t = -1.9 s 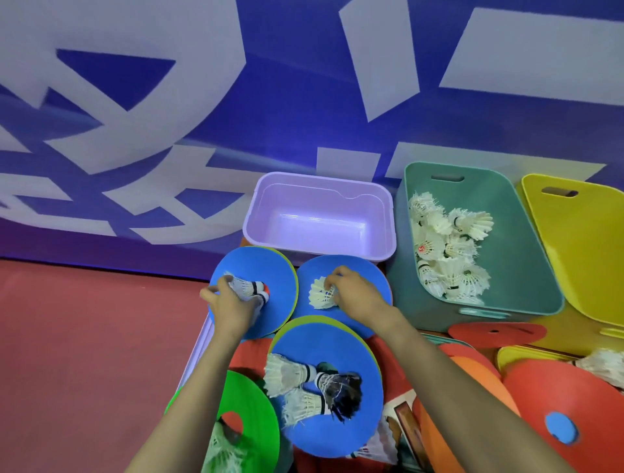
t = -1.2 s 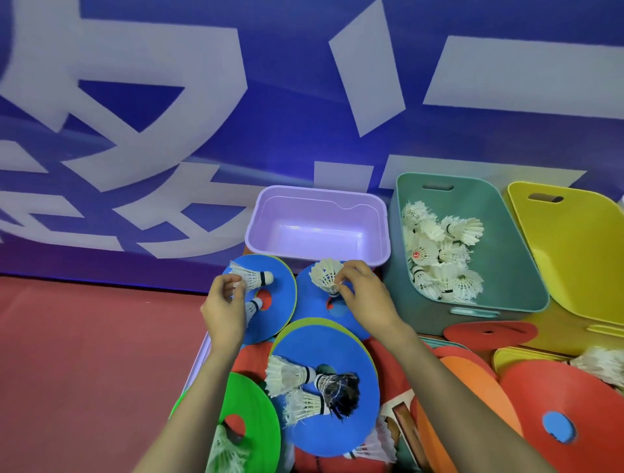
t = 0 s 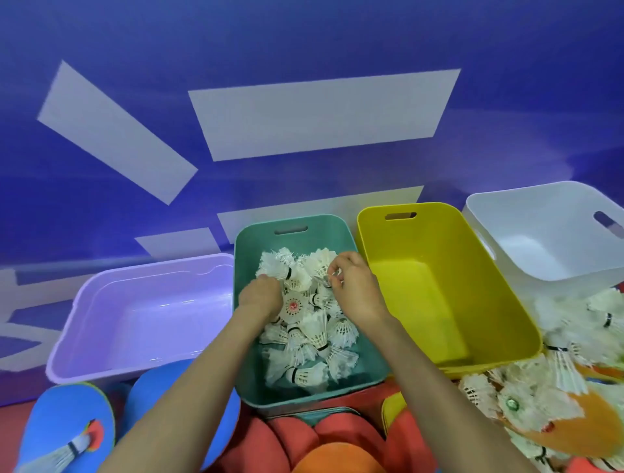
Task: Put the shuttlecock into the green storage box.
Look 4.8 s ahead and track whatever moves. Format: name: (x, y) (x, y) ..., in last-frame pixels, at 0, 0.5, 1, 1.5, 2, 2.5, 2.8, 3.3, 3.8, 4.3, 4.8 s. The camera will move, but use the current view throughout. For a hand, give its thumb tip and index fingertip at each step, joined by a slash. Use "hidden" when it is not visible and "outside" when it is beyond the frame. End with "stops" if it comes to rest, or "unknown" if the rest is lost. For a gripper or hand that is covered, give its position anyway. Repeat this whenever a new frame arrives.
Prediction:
white shuttlecock with black band: (276, 268) (263, 268) (262, 283) hidden hidden hidden hidden hidden hidden hidden hidden
cream feather shuttlecock: (322, 263) (316, 259) (296, 259) (309, 264) (322, 269) (322, 269) (322, 269) (322, 269) (322, 269) hidden hidden
frayed white shuttlecock: (54, 458) (54, 458) (54, 458) (54, 458) (54, 458) (55, 457) outside outside (70, 432) (265, 272) (279, 259)
cream shuttlecock with black band: outside outside outside outside outside outside outside outside (143, 398) (333, 260) (323, 248)
left hand: (265, 292)/(269, 288) (278, 288)/(277, 281) (272, 307)/(273, 311) (263, 297)/(262, 280) (40, 457)/(39, 432) outside/(55, 458) outside outside (38, 462)/(49, 445) (269, 300)/(275, 270) (287, 278)/(299, 268)
right hand: (336, 273)/(330, 273) (328, 267)/(325, 266) (312, 258)/(307, 259) (291, 275)/(290, 252) (72, 439)/(73, 404) outside outside outside (137, 446)/(134, 442) (335, 276)/(336, 275) (340, 251)/(333, 254)

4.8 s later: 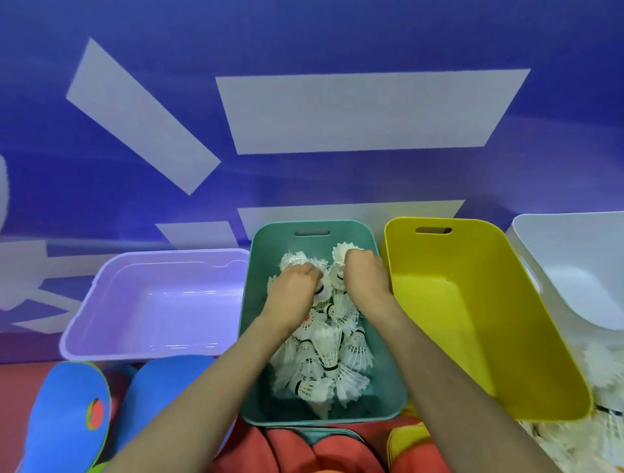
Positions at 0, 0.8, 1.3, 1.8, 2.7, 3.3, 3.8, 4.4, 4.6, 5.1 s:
black feather shuttlecock: outside outside outside outside outside (357, 299) (336, 274) (329, 306) stops
white feather shuttlecock: outside outside outside outside outside (301, 281) (298, 261) stops
left hand: (301, 284)/(316, 274) (274, 323)/(269, 287) outside outside outside (275, 279)/(288, 272) (284, 282)/(288, 285) (282, 301)/(282, 271) (235, 343)/(234, 301) outside
right hand: (361, 262)/(353, 264) (315, 316)/(315, 275) outside outside outside (368, 309)/(361, 285) (344, 294)/(320, 280) (323, 303)/(316, 267) (293, 331)/(291, 282) outside

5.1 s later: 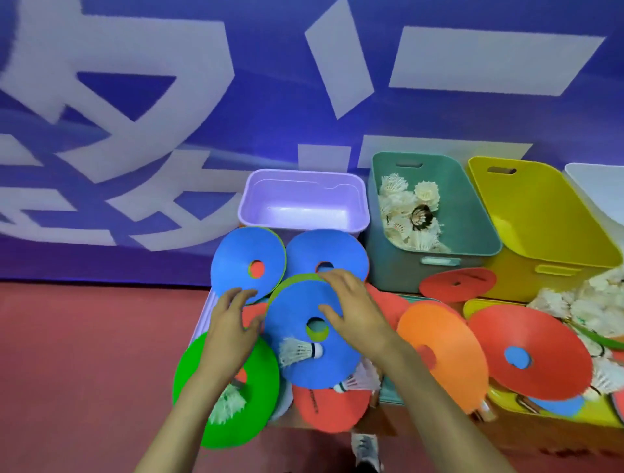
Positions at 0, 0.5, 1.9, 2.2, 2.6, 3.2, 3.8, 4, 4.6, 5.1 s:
ragged white shuttlecock: (227, 403) (204, 410) (457, 172) (440, 195) (423, 211) (421, 223) hidden hidden hidden hidden
white shuttlecock with black band: (298, 351) (294, 352) (457, 193) (438, 204) (435, 210) (443, 226) (443, 226) (443, 226) (443, 226) hidden
pinkish white shuttlecock: (359, 378) (359, 378) (359, 378) (359, 378) (359, 378) (359, 378) (356, 373) (355, 374) (395, 314) (420, 227)
left hand: (260, 321)/(255, 299) (228, 402)/(226, 362) (419, 192)/(410, 188) (403, 211)/(411, 217) (394, 214)/(401, 212) (383, 230)/(382, 210) (342, 376)/(347, 352) (345, 389)/(354, 366) (413, 338)/(415, 305) (424, 229)/(420, 205)
right hand: (320, 304)/(317, 272) (300, 356)/(281, 334) (470, 191)/(474, 189) (455, 195)/(455, 194) (465, 202)/(447, 197) (440, 223)/(434, 202) (374, 376)/(376, 359) (367, 394)/(366, 373) (418, 326)/(413, 319) (476, 218)/(475, 205)

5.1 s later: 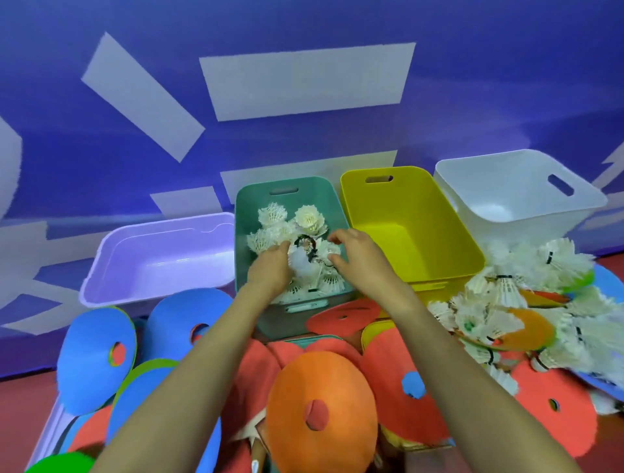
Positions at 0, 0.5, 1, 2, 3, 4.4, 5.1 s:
pinkish white shuttlecock: (302, 259) (289, 256) (289, 256) (289, 256) hidden hidden hidden
cream feather shuttlecock: hidden hidden hidden (503, 283) (404, 225) hidden hidden
white shuttlecock with black band: hidden hidden hidden (503, 288) (449, 211) hidden hidden
left hand: (292, 268)/(287, 241) (367, 263)/(368, 249) (466, 303)/(470, 290) (512, 300)/(506, 300) (406, 242)/(398, 238) (475, 255)/(470, 248) (440, 328)/(439, 316)
right hand: (331, 252)/(330, 236) (392, 253)/(390, 237) (500, 284)/(498, 272) (503, 305)/(510, 281) (442, 219)/(444, 192) (486, 233)/(484, 212) (489, 324)/(470, 321)

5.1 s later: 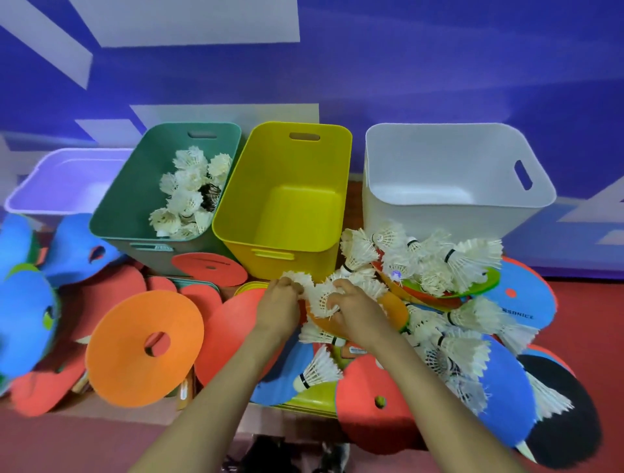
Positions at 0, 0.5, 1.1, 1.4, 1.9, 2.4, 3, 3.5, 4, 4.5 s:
white feather shuttlecock: (298, 284) (280, 272) (133, 199) (127, 189) hidden hidden hidden hidden hidden hidden
white shuttlecock with green center: (325, 298) (327, 280) (205, 185) (194, 214) (206, 227) stops
white feather shuttlecock: hidden hidden hidden hidden hidden hidden (361, 242) (360, 244) (269, 227) (140, 184)
white shuttlecock with purple center: (398, 268) (398, 268) hidden hidden hidden hidden (399, 268) (400, 256) (318, 211) (192, 178)
left hand: (290, 300)/(302, 290) (278, 274)/(280, 277) (132, 207)/(136, 204) (123, 192)/(134, 189) (170, 192)/(171, 176) (316, 236)/(325, 227) (358, 273)/(375, 246) (363, 265)/(369, 257) (270, 248)/(273, 245) (128, 202)/(133, 199)
right hand: (340, 309)/(328, 302) (338, 297)/(334, 294) (198, 199)/(198, 196) (192, 199)/(190, 189) (207, 189)/(208, 176) (353, 224)/(357, 201) (412, 281)/(399, 259) (406, 270)/(402, 267) (323, 230)/(321, 228) (197, 192)/(198, 190)

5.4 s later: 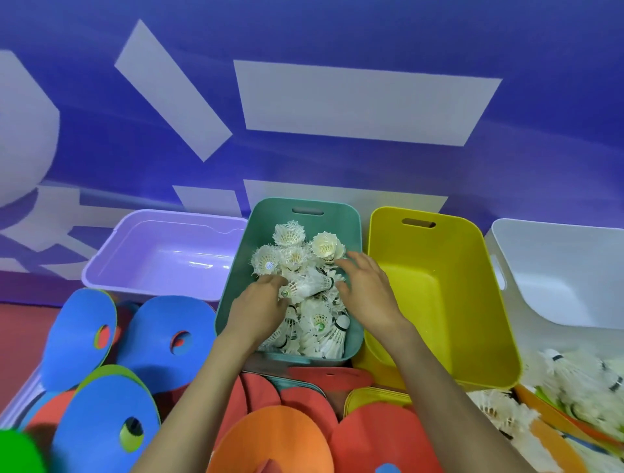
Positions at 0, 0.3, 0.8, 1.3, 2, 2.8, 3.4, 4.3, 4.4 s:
white shuttlecock with black band: (458, 393) (458, 393) (458, 393) (433, 388) (403, 354) (289, 316) (307, 308) hidden hidden
white shuttlecock with black band: (514, 451) (514, 451) (514, 451) (506, 449) (502, 373) (336, 283) (335, 252) stops
left hand: (288, 293)/(287, 276) (359, 315)/(362, 293) (551, 444)/(548, 410) (493, 431)/(491, 419) (498, 424)/(507, 424) (294, 316)/(293, 322) (311, 323)/(310, 325) (531, 442)/(532, 402) (527, 441)/(528, 399)
right hand: (340, 277)/(336, 251) (398, 306)/(394, 279) (593, 423)/(588, 397) (544, 462)/(518, 442) (561, 404)/(555, 403) (336, 290)/(330, 287) (349, 283)/(346, 267) (601, 431)/(591, 402) (586, 418)/(570, 387)

